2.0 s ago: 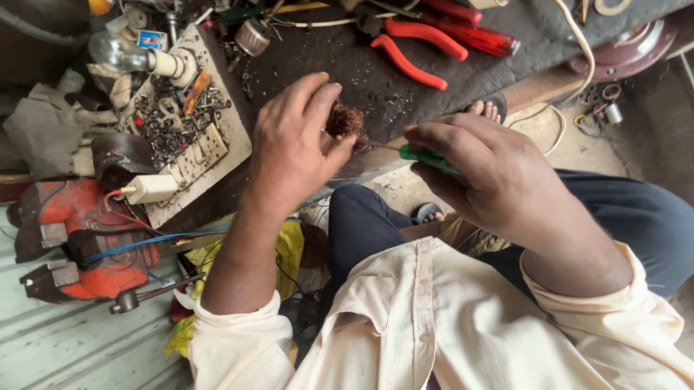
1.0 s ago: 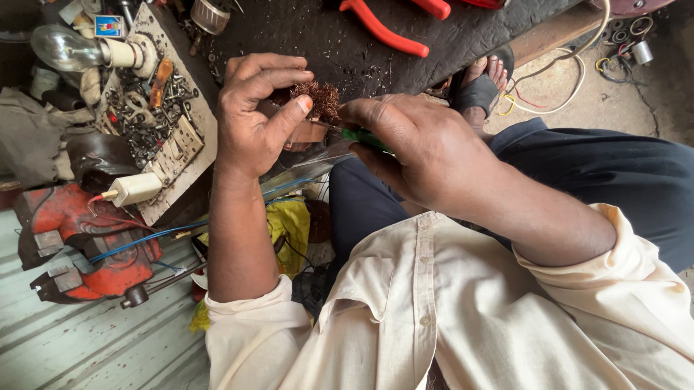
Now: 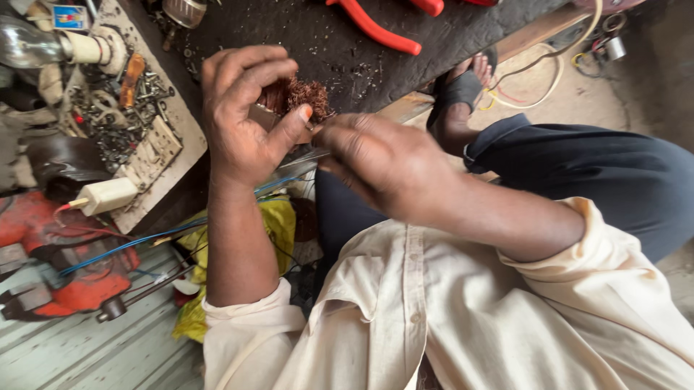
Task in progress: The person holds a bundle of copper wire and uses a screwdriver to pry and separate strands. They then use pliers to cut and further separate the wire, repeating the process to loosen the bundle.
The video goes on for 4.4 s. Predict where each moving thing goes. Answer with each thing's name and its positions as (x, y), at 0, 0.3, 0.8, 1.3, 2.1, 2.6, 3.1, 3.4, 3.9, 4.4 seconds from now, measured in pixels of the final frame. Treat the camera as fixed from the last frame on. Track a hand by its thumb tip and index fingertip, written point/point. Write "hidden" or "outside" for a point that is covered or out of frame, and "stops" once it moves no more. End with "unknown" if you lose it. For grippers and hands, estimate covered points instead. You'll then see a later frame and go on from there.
copper wire bundle on a metal motor core: (295, 106) (276, 99) (268, 105) (258, 104) (258, 103) (267, 108) (273, 113) (273, 111) (249, 91) (260, 101)
red-handled screwdriver: (481, 2) (481, 2) (481, 2) (435, 72) (372, 168) (344, 166) (316, 162) (284, 166) (298, 140) (330, 143)
left hand: (312, 109)/(291, 68) (304, 153)/(229, 78) (298, 144)/(237, 105) (283, 139)/(218, 112) (287, 132)/(214, 112) (293, 134)/(220, 111) (298, 132)/(228, 114) (299, 129)/(227, 118) (303, 118)/(214, 124) (311, 145)/(191, 109)
right hand: (325, 167)/(322, 133) (328, 163)/(331, 133) (355, 85)/(338, 49) outside (413, 193)/(397, 163) (387, 188)/(363, 161) (360, 190)/(341, 158) (334, 201)/(303, 169) (344, 193)/(310, 146) (369, 184)/(338, 155)

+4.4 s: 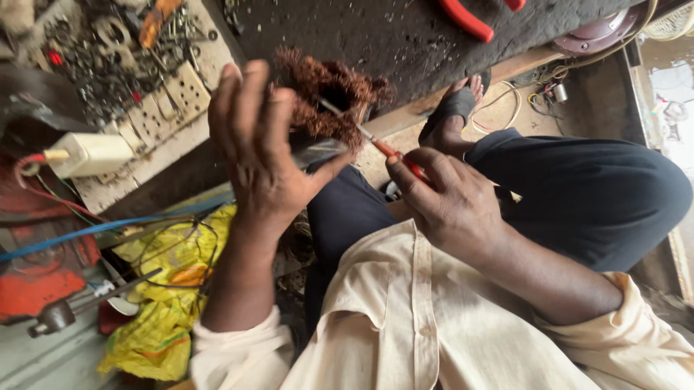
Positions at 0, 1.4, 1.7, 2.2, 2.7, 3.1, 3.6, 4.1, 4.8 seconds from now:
copper wire bundle on a metal motor core: (329, 97) (362, 110) (369, 110) (372, 105) (375, 103) (376, 95) (368, 102) (366, 100) (364, 94)
red-handled screwdriver: (383, 147) (399, 152) (397, 153) (396, 154) (386, 153) (382, 147) (407, 163) (408, 156) (411, 149)
left hand: (355, 148)/(277, 94) (363, 155)/(373, 42) (372, 166)/(382, 48) (378, 148)/(376, 51) (386, 143)/(376, 53) (376, 146)/(372, 53) (388, 146)/(369, 42) (378, 141)/(366, 50) (367, 133)/(363, 53)
right hand: (407, 191)/(389, 159) (410, 172)/(413, 167) (397, 172)/(401, 164) (392, 165)/(401, 170) (389, 171)/(382, 183) (389, 164)/(376, 182) (403, 178)/(401, 190) (410, 171)/(405, 177) (419, 151)/(401, 173)

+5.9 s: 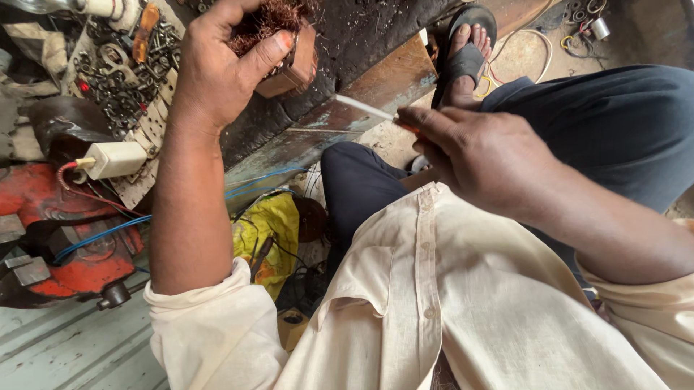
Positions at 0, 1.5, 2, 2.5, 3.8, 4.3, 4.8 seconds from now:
copper wire bundle on a metal motor core: (280, 46) (309, 64) hidden hidden (314, 47) (316, 54) (306, 62)
red-handled screwdriver: (403, 124) (353, 97) (358, 102) (357, 102) (410, 152) (423, 143) (414, 145)
left hand: (285, 45)/(277, 3) (328, 101)/(281, 35) unknown
right hand: (417, 148)/(403, 110) (369, 123)/(358, 84) (365, 119)/(360, 95) (363, 123)/(358, 96) (417, 170)/(408, 135) (426, 167)/(421, 133) (423, 166)/(415, 133)

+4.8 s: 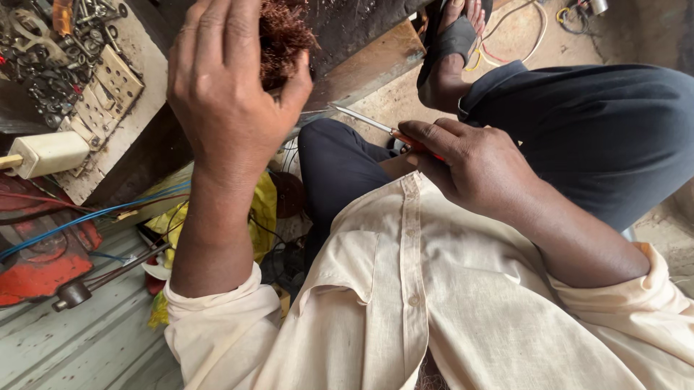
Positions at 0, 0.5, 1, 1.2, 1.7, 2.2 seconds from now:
copper wire bundle on a metal motor core: (280, 43) (265, 62) (262, 71) (270, 68) (256, 68) (257, 72)
red-handled screwdriver: (401, 136) (372, 108) (382, 122) (380, 129) (357, 117) (351, 112)
left hand: (290, 59)/outside (241, 13)/(240, 18) (310, 129)/(246, 24) (302, 85)/(259, 18) (259, 53)/(256, 26) (249, 52)/(248, 39)
right hand: (410, 159)/(402, 123) (387, 141)/(385, 98) (394, 149)/(388, 113) (390, 157)/(387, 118) (372, 145)/(371, 108) (369, 140)/(363, 103)

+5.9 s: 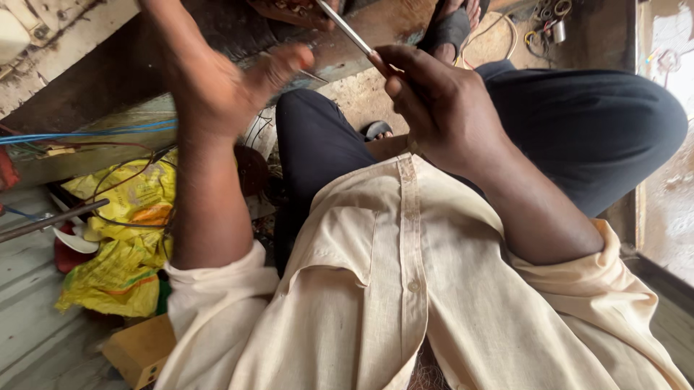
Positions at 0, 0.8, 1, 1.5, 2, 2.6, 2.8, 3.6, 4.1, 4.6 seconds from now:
copper wire bundle on a metal motor core: (298, 9) (317, 2) outside outside outside outside outside outside outside outside
red-handled screwdriver: (376, 60) (368, 56) (373, 66) (557, 45) (442, 100) (431, 119) (421, 118) (411, 111) (407, 116) (412, 127)
right hand: (388, 81)/(383, 50) (372, 72)/(372, 67) (384, 83)/(373, 85) (581, 74)/(557, 60) (433, 118)/(432, 106) (424, 139)/(423, 123) (416, 140)/(415, 123) (405, 132)/(409, 111) (402, 135)/(409, 115) (405, 141)/(411, 117)

